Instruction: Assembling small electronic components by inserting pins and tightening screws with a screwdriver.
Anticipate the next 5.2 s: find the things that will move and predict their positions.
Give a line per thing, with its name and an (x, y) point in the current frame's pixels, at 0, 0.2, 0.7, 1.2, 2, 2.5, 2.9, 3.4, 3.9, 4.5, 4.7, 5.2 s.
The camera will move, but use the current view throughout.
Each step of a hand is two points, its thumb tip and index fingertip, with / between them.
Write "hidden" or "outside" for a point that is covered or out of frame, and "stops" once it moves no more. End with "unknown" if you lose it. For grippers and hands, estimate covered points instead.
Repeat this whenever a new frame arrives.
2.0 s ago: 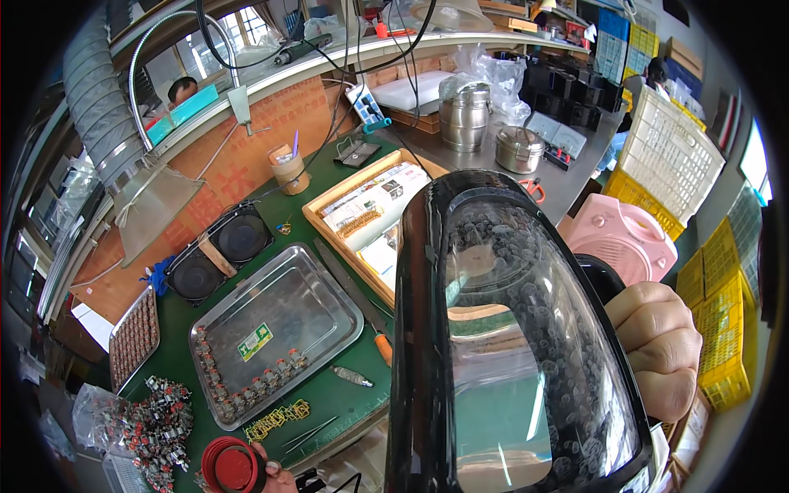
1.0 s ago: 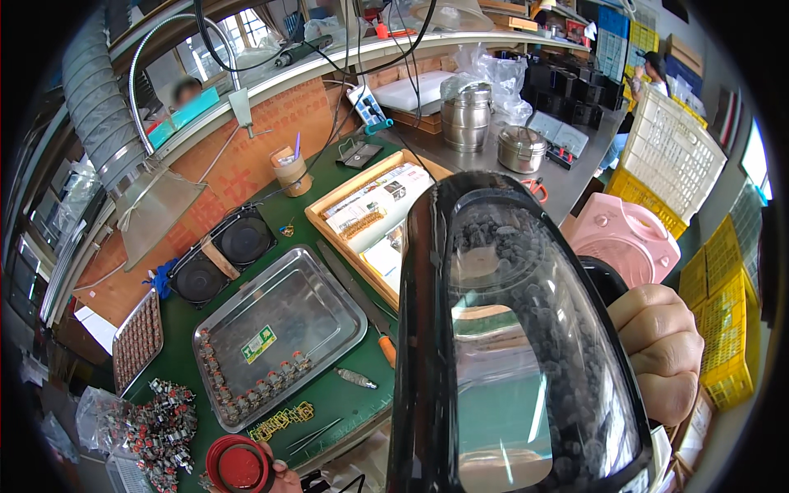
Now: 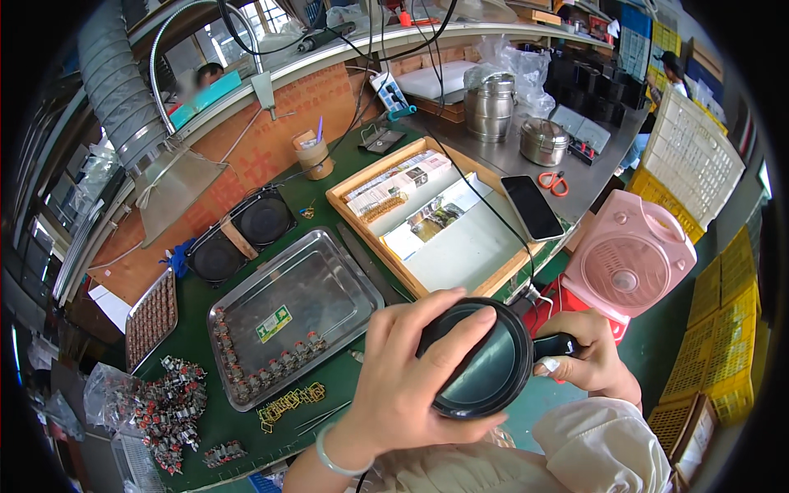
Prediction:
black mug with clear window and handle: (483, 367) (472, 378) (553, 164) (506, 129) (507, 122) (353, 239) stops
round black lid with red inside: (476, 359) (469, 373) (572, 98) (509, 97) hidden hidden hidden hidden hidden hidden hidden hidden
small silver metal component: hidden hidden hidden hidden hidden (240, 449) (242, 451) (250, 453) (267, 433) stops
left hand: (492, 404)/(476, 306) (445, 404)/(443, 299) (258, 370)/(247, 345) (201, 447)/(193, 433) (234, 459)/(220, 444) (237, 461)/(220, 446) (246, 458)/(230, 443) (264, 457)/(249, 446) (279, 437)/(258, 426) (259, 436)/(259, 427) (263, 435)/(264, 427) (266, 435)/(267, 427)
right hand: (532, 375)/(535, 348) (530, 381)/(528, 355) (610, 150)/(602, 165) (519, 118)/(519, 125) (524, 99)/(522, 87) (295, 460)/(267, 448) (253, 451)/(247, 435) (257, 452)/(255, 442) (286, 429)/(274, 423) (337, 395)/(303, 379) (335, 393)/(299, 382) (334, 385)/(296, 372)

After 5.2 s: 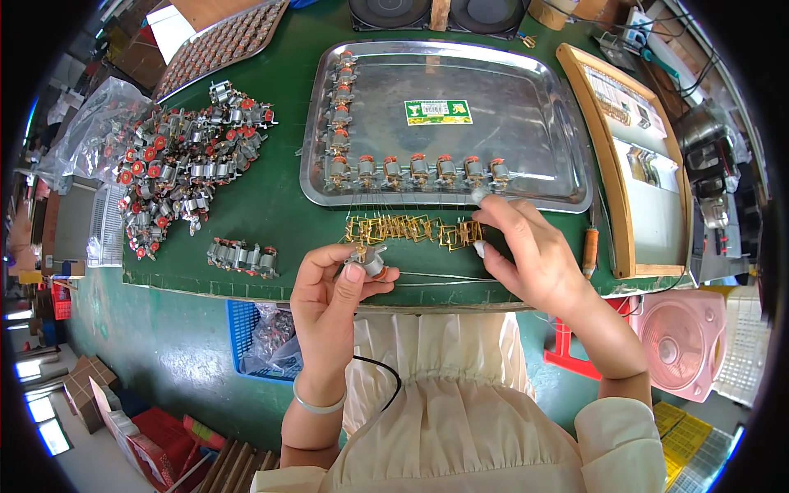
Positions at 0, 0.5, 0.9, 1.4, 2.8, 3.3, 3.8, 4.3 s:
small silver metal component: (370, 260) (407, 278) (390, 281) (364, 270) (389, 267) (384, 270) (374, 271) (369, 268)
small square brass frame: (473, 232) (423, 267) (400, 264) (498, 247) stops
orange-handled screwdriver: (590, 248) (590, 248) (590, 248) (590, 248) (603, 249) (442, 294) (416, 288) (407, 277)
left hand: (354, 265)/(357, 250) (395, 284)/(391, 261) (376, 280)/(377, 264) (344, 273)/(345, 257) (394, 285)/(374, 256) (389, 287)/(368, 262) (383, 287)/(359, 266) (381, 280)/(342, 265)
right hand: (493, 245)/(485, 203) (444, 279)/(438, 201) (420, 278)/(406, 208) (515, 260)/(511, 218) (615, 255)/(611, 244) (456, 305)/(451, 278) (431, 302)/(429, 281) (421, 291)/(427, 275)

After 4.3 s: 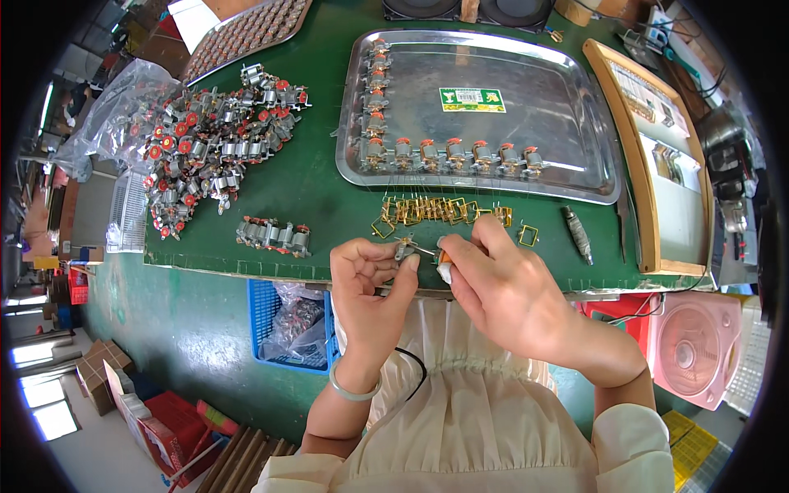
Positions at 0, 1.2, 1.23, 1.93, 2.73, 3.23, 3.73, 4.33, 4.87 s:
small silver metal component: (404, 250) (391, 252) (394, 253) (435, 257) (439, 251) (444, 246) (445, 254) (436, 250) (406, 217)
small square brass frame: (528, 235) (528, 235) (528, 235) (483, 231) (449, 249) (445, 240) (445, 251) (435, 247) (410, 219)
orange-handled screwdriver: (444, 259) (565, 237) (572, 232) (548, 242) (507, 240) (509, 242) (505, 258) (507, 255) (478, 282)
left hand: (415, 263)/(376, 246) (401, 265)/(373, 239) (400, 266)/(376, 239) (421, 260)/(419, 243) (427, 252)/(424, 236) (437, 260)/(427, 233) (443, 274)/(428, 242) (430, 266)/(419, 240) (393, 226)/(395, 194)
right hand: (457, 274)/(463, 258) (554, 258)/(552, 229) (560, 254)/(558, 222) (505, 253)/(510, 187) (467, 248)/(463, 209) (465, 261)/(474, 212) (467, 277)/(445, 230) (496, 281)/(487, 215) (483, 292)/(480, 258)

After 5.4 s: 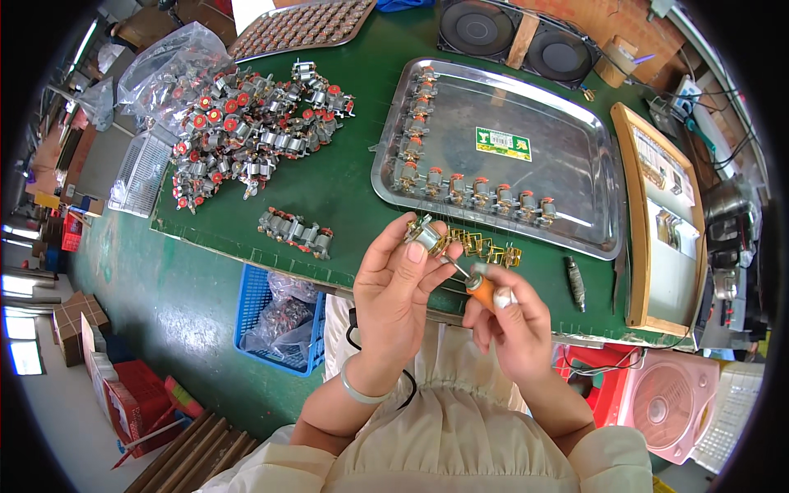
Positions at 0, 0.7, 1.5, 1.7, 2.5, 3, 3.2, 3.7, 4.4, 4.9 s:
small silver metal component: (427, 237) (427, 252) (427, 269) (438, 271) stops
small square brass frame: (429, 239) (428, 253) (426, 267) (437, 271) stops
orange-handled screwdriver: (482, 290) (471, 288) (510, 274) (480, 233) (478, 224) (479, 223) (474, 225) (468, 219) (467, 208) (471, 228)
right hand: (508, 291)/(480, 267) (490, 298)/(492, 288) (505, 282)/(509, 236) (480, 242)/(490, 183) (476, 229)/(478, 177) (469, 219)/(471, 173) (477, 227)/(478, 171) (470, 223)/(470, 167) (485, 208)/(470, 150) (470, 220)/(476, 196)

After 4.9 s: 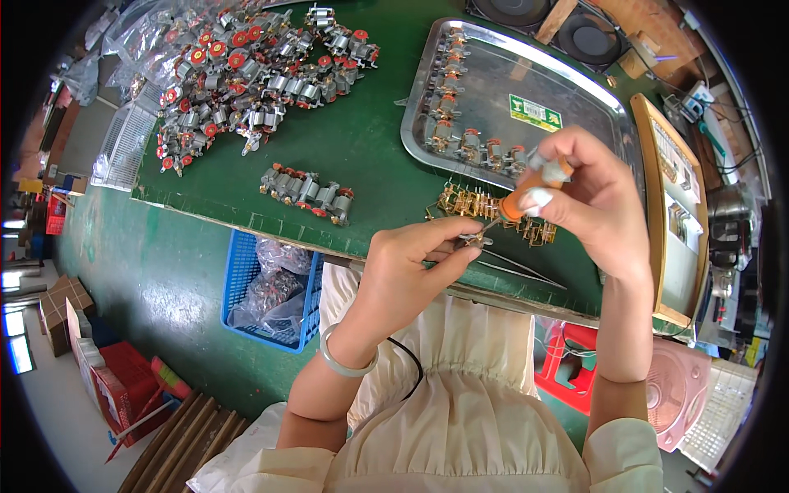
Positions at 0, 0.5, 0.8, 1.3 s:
small silver metal component: (475, 240) (477, 236) (484, 248) (493, 251)
small square brass frame: (473, 240) (476, 235) (484, 245) (493, 247)
orange-handled screwdriver: (525, 197) (570, 235) (561, 246) (577, 251)
left hand: (470, 253)/(473, 224) (465, 249)/(468, 208) (456, 230)/(479, 213) (465, 232)/(486, 212)
right hand: (525, 188)/(532, 162) (541, 251)/(543, 224) (523, 244)/(508, 225) (544, 242)/(535, 226)

